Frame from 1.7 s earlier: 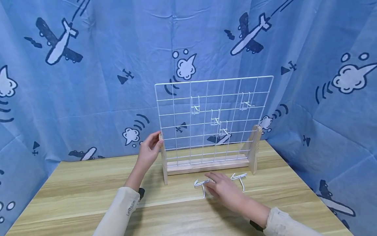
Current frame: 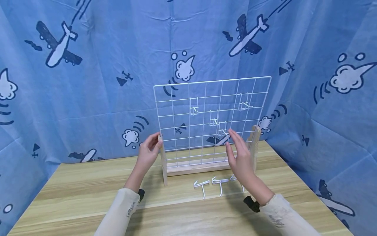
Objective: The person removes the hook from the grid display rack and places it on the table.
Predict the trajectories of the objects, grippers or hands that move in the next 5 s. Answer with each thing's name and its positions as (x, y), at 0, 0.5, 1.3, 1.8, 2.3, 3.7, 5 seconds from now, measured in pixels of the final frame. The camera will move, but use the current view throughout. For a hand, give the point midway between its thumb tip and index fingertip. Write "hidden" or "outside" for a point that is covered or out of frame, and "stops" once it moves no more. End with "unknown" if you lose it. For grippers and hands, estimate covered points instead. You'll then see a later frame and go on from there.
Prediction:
white wire hook: (223, 130) (223, 130) (223, 131) (223, 130) (224, 128) (222, 136) (197, 150)
right hand: (234, 137) (232, 135) (230, 132) (230, 131) (230, 130) (229, 138) (206, 154)

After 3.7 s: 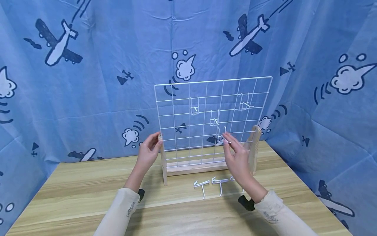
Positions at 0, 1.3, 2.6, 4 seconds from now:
white wire hook: (223, 136) (197, 150) (189, 162) (183, 175)
right hand: (230, 138) (206, 153) (198, 165) (191, 180)

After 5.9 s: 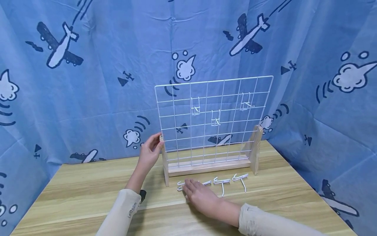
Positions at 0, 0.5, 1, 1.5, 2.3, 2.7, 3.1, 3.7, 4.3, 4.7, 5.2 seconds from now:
right hand: (191, 191) (189, 197) (189, 200) (189, 200) (195, 185) (205, 165) (223, 140) (249, 112) (255, 105) stops

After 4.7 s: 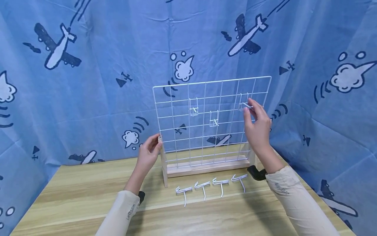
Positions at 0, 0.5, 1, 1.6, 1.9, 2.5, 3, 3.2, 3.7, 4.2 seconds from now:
white wire hook: (244, 103) (244, 103) (243, 98) (248, 97) (250, 101) (250, 111) (247, 123) (244, 130) (239, 146) (235, 156)
right hand: (253, 104) (252, 104) (251, 100) (255, 100) (258, 105) (259, 115) (255, 128) (253, 135) (251, 154) (247, 165)

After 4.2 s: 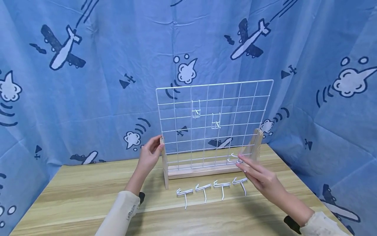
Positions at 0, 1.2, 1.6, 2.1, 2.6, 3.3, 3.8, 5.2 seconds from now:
white wire hook: (236, 160) (233, 181) (233, 186) (233, 189) stops
right hand: (247, 169) (244, 187) (245, 191) (244, 196) (243, 199) (242, 202) (243, 204) (239, 172)

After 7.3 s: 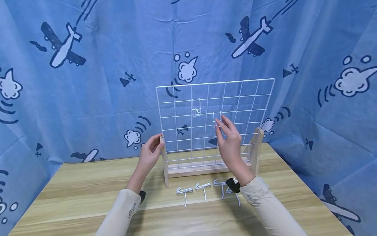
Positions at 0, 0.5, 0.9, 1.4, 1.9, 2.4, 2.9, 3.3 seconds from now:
white wire hook: (217, 121) (215, 119) (216, 118) (219, 118) (221, 122) (221, 131) (218, 141) (216, 148)
right hand: (222, 123) (221, 119) (222, 119) (225, 120) (229, 126) (229, 135) (227, 145) (226, 153)

